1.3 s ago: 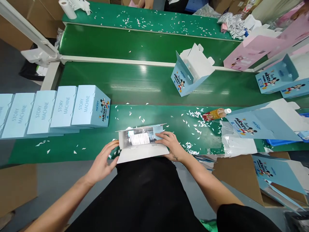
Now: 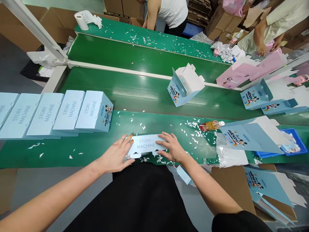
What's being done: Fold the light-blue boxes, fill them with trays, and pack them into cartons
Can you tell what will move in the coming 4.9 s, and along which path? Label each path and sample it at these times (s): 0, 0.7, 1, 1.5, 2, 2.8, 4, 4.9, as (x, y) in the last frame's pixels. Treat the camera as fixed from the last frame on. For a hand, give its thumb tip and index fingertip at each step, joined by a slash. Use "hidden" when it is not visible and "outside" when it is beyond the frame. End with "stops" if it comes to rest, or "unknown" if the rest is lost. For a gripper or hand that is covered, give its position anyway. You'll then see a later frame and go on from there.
light-blue Story Machine box: (146, 144) (147, 144) (147, 143) (146, 144) (147, 137) (149, 134) (148, 133) (146, 132)
left hand: (132, 158)/(134, 141) (133, 153)/(141, 143) (133, 153)/(143, 145) (130, 154)/(142, 145) (134, 150)/(140, 139) (141, 149)/(140, 137) (142, 148)/(141, 134) (141, 146)/(140, 134)
right hand: (159, 152)/(156, 142) (161, 150)/(153, 147) (161, 151)/(153, 146) (159, 152)/(152, 147) (149, 150)/(143, 145) (148, 147)/(145, 151) (144, 143)/(143, 154) (156, 129)/(154, 139)

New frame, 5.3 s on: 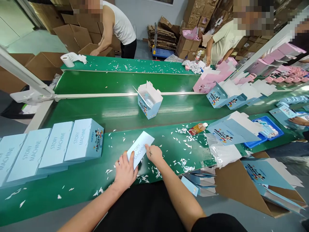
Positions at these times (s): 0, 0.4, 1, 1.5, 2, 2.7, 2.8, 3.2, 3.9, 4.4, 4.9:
light-blue Story Machine box: (140, 149) (130, 144) (98, 137) (103, 135) stops
light-blue Story Machine box: (149, 101) (149, 101) (133, 96) (147, 132) (147, 162) (147, 163) (148, 163) (151, 165) (157, 167) (155, 167) (154, 168)
left hand: (135, 165)/(133, 152) (126, 157)/(121, 147) (108, 145)/(100, 134) (131, 160)/(119, 146) (131, 184)/(124, 167) (133, 170)/(134, 170) (133, 169)/(133, 168) (132, 175)/(134, 175) (130, 166)/(133, 159) (138, 177)/(136, 162) (137, 174)/(138, 161)
right hand: (145, 144)/(147, 153) (145, 132)/(146, 136) (147, 108)/(147, 109) (165, 146)/(161, 144) (167, 175)/(168, 160) (160, 164)/(158, 162) (159, 163)/(158, 159) (160, 171)/(161, 173) (168, 158)/(163, 156) (160, 172)/(160, 162) (149, 174)/(147, 174)

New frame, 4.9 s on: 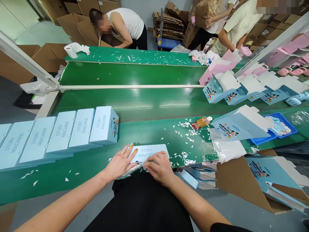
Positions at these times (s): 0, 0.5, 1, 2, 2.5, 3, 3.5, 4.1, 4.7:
light-blue Story Machine box: (149, 155) (146, 155) (147, 154) (146, 152) (147, 154) (146, 154) (146, 154) (147, 141) (145, 139)
left hand: (136, 164)/(137, 151) (136, 164)/(138, 151) (136, 163)/(140, 152) (135, 161)/(141, 150) (134, 162)/(142, 154) (139, 162)/(147, 152) (138, 162)/(146, 153) (137, 160)/(146, 148) (138, 154)/(143, 143)
right hand: (147, 164)/(145, 163) (154, 145)/(150, 143) (157, 165)/(153, 157) (160, 159)/(154, 155) (160, 163)/(153, 157) (163, 162)/(153, 157) (163, 161)/(153, 157) (161, 143)/(155, 135) (154, 134)/(151, 146)

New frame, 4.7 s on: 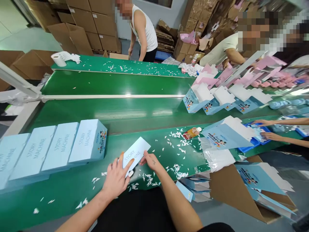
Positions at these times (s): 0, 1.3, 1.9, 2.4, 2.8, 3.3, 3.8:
left hand: (127, 173)/(133, 159) (127, 173)/(131, 157) (126, 176)/(129, 157) stops
right hand: (144, 149)/(141, 162) (137, 156)/(139, 165) (127, 170)/(130, 179) (126, 170)/(131, 179) (125, 170)/(130, 179) (126, 180)/(127, 181) (128, 180)/(129, 178)

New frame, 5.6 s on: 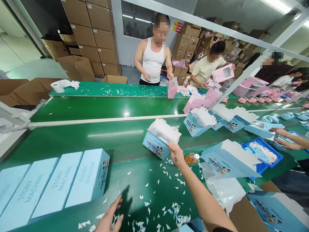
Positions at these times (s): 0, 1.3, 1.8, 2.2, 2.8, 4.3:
light-blue Story Machine box: (161, 139) outside (121, 231) outside outside outside
left hand: (121, 213)/(121, 196) outside outside (117, 217)/(104, 205) outside/(120, 216) outside/(126, 220)
right hand: (170, 148)/(165, 145) outside/(147, 213) (146, 226)/(149, 227) (149, 205)/(155, 188) (149, 229)/(144, 213) (151, 226)/(145, 209)

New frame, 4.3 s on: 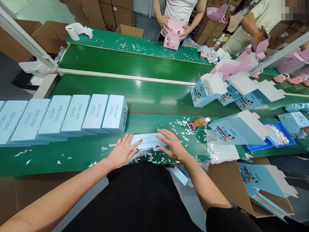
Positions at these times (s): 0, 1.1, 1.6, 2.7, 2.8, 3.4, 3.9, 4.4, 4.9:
light-blue Story Machine box: (147, 142) (146, 141) (146, 141) (150, 131) (150, 130) (147, 128) (148, 129) (148, 128) (146, 126)
left hand: (137, 149)/(142, 141) (133, 150)/(143, 144) (129, 153)/(143, 145) (141, 144)/(145, 133) (141, 145)/(145, 134) (141, 143)/(143, 132) (141, 144)/(143, 132) (141, 144)/(143, 132) (139, 143)/(141, 130)
right hand: (161, 146)/(157, 136) (161, 148)/(153, 143) (160, 151)/(152, 144) (158, 131)/(155, 140) (157, 130)/(155, 141) (144, 140)/(145, 149) (142, 141)/(143, 152) (142, 139)/(143, 150) (139, 140)/(139, 149)

